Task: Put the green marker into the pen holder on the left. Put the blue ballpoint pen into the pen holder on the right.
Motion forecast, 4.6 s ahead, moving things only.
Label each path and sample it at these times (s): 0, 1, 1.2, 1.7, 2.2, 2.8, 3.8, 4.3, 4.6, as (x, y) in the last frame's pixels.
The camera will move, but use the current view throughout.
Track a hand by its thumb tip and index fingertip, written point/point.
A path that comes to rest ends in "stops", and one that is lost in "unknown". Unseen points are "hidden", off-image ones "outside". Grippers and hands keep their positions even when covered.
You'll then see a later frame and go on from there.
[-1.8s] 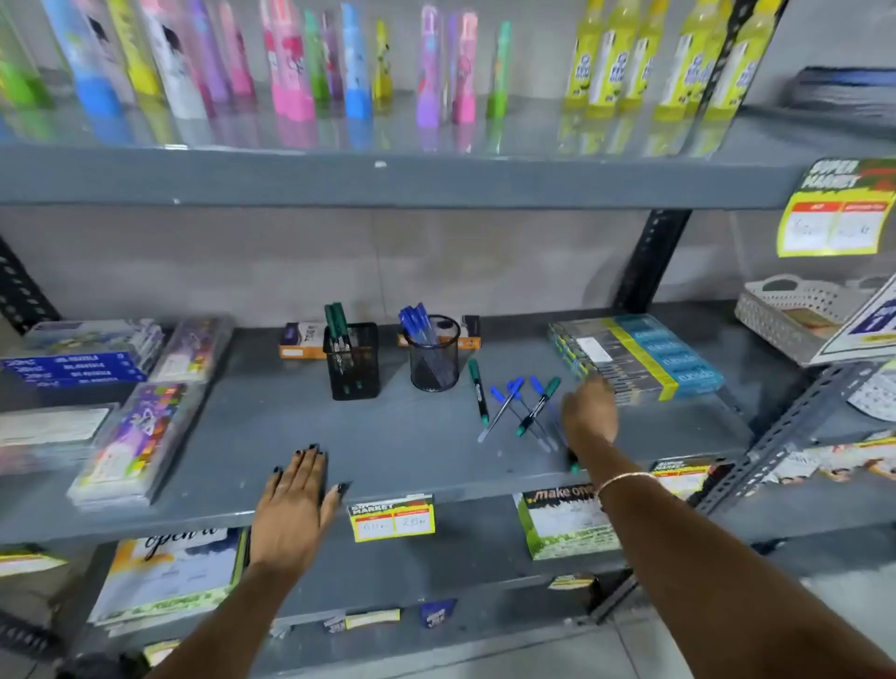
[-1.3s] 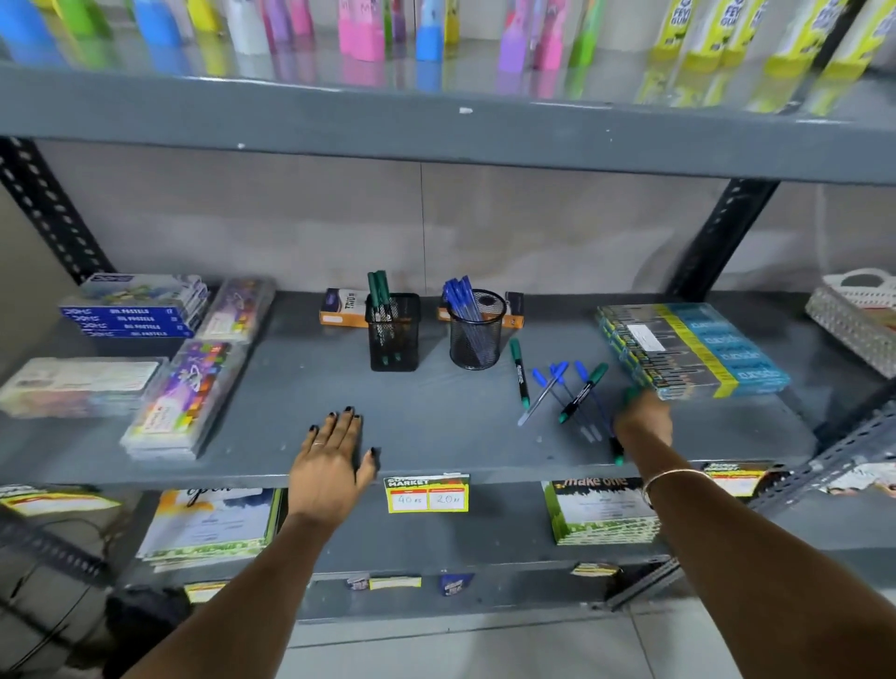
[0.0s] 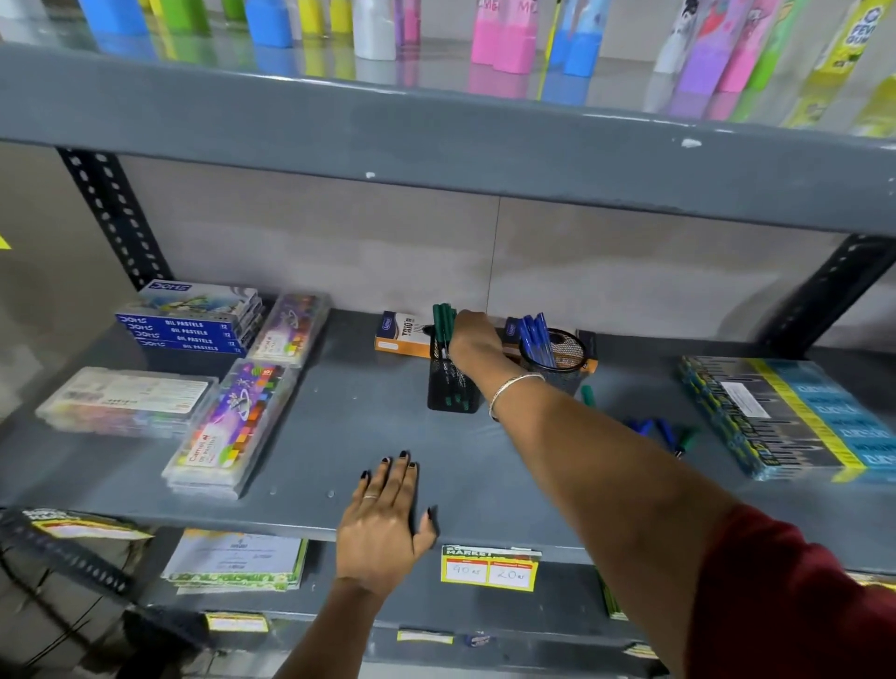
green marker: (588, 399) (588, 399) (587, 413) (520, 278) (455, 343) hidden hidden hidden hidden
blue ballpoint pen: (617, 469) (617, 469) (617, 469) (617, 469) (617, 469) (617, 469) (624, 401) (559, 311) (535, 349)
right hand: (471, 336)/(465, 332) (605, 412)/(605, 400) (599, 407)/(603, 402) (513, 286)/(522, 279) (471, 327)/(467, 321) (548, 320)/(557, 310) (625, 396)/(633, 384) (558, 316)/(566, 311) (534, 332)/(540, 337)

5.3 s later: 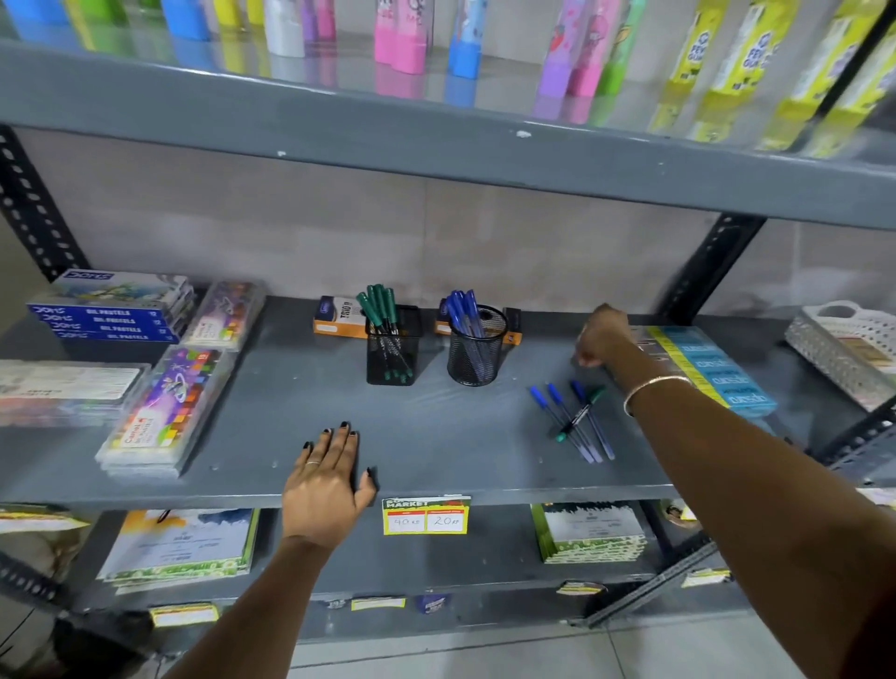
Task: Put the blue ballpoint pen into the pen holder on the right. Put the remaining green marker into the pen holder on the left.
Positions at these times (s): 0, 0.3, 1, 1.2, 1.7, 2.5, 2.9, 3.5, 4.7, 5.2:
green marker: (580, 414) (580, 418) (515, 299) (428, 262) (367, 320) (369, 323) (376, 325) hidden hidden hidden
blue ballpoint pen: (594, 419) (594, 419) (594, 419) (594, 419) (594, 419) (594, 419) (594, 419) (594, 419) (474, 317) hidden
left hand: (362, 475)/(342, 457) (362, 474)/(341, 456) (348, 448)/(329, 452) (335, 466)/(317, 454) (336, 470)/(321, 454) (335, 471)/(320, 455) (335, 471)/(318, 456) (329, 470)/(316, 454) (368, 472)/(350, 456) (367, 474)/(349, 457)
right hand: (575, 350)/(578, 351) (581, 401)/(593, 394) (511, 298)/(520, 289) (435, 269)/(443, 261) (404, 308)/(401, 305) (372, 311)/(387, 301) (392, 311)/(402, 300) (540, 309)/(537, 313) (483, 303)/(486, 302) (514, 306)/(514, 303)

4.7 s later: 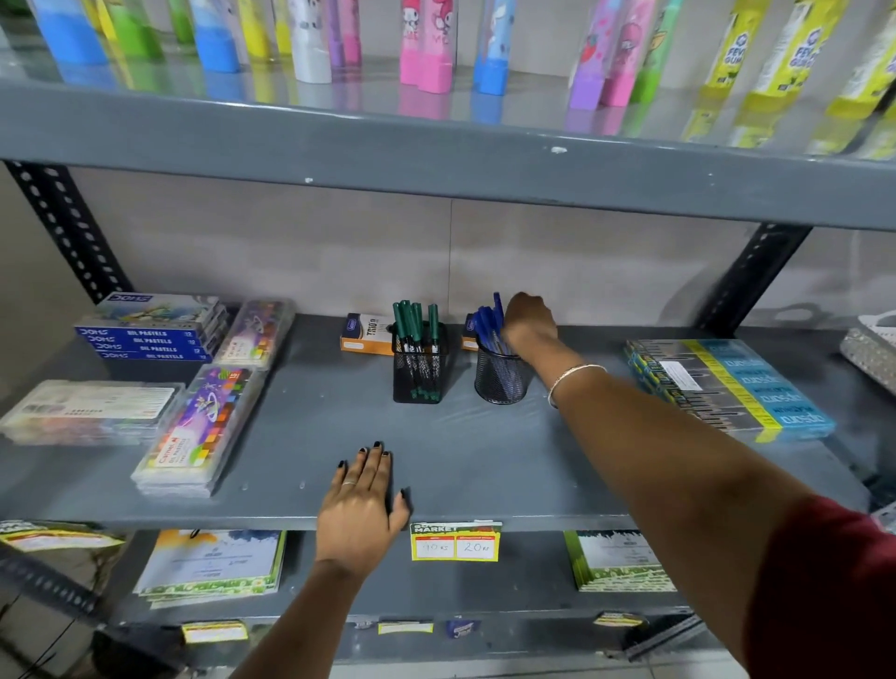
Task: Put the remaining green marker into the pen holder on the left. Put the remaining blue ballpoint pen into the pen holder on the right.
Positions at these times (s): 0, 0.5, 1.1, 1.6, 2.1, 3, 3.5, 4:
blue ballpoint pen: (610, 444) (610, 444) (610, 444) (610, 444) (610, 444) (610, 444) (592, 364) (498, 327)
blue ballpoint pen: hidden hidden (620, 438) (563, 304) (499, 341) hidden hidden hidden
right hand: (511, 319)/(514, 318) (544, 321)/(543, 318) (606, 430)/(620, 416) (563, 291)/(564, 293) (498, 327)/(507, 327) (632, 421)/(640, 407) (595, 357)/(596, 354) (508, 322)/(514, 319)

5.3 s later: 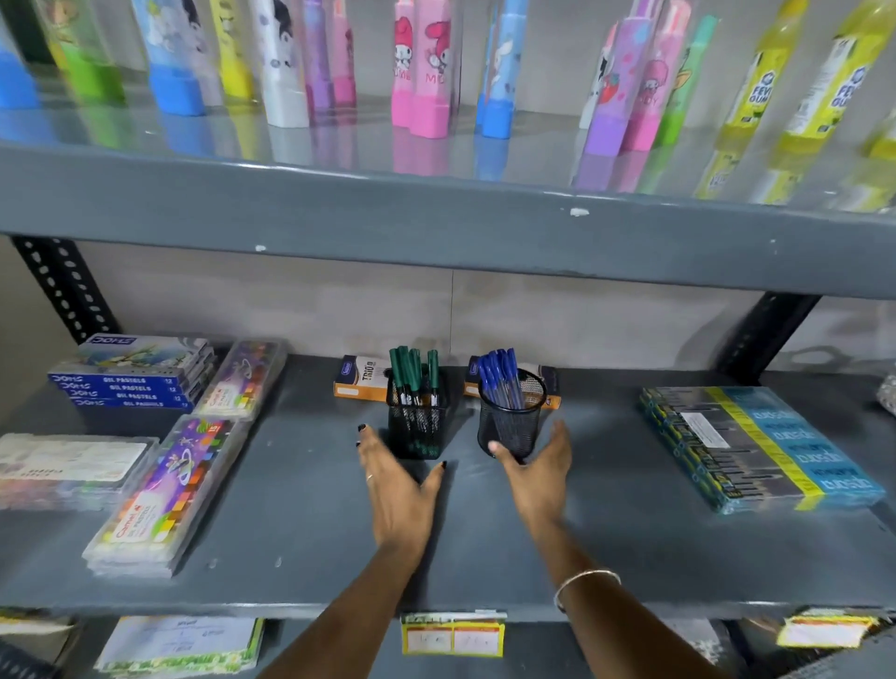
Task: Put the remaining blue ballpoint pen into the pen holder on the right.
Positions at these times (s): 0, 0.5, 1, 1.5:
square black mesh pen holder: (417, 417) (418, 410) (414, 464) (415, 518)
round black mesh pen holder: (511, 416) (509, 413) (530, 464) (543, 516)
left hand: (444, 462)/(368, 426) (445, 433)/(392, 415) (447, 498)/(392, 480) (453, 557)/(391, 534)
right hand: (489, 443)/(553, 420) (484, 436)/(527, 411) (501, 496)/(553, 463) (510, 553)/(567, 517)

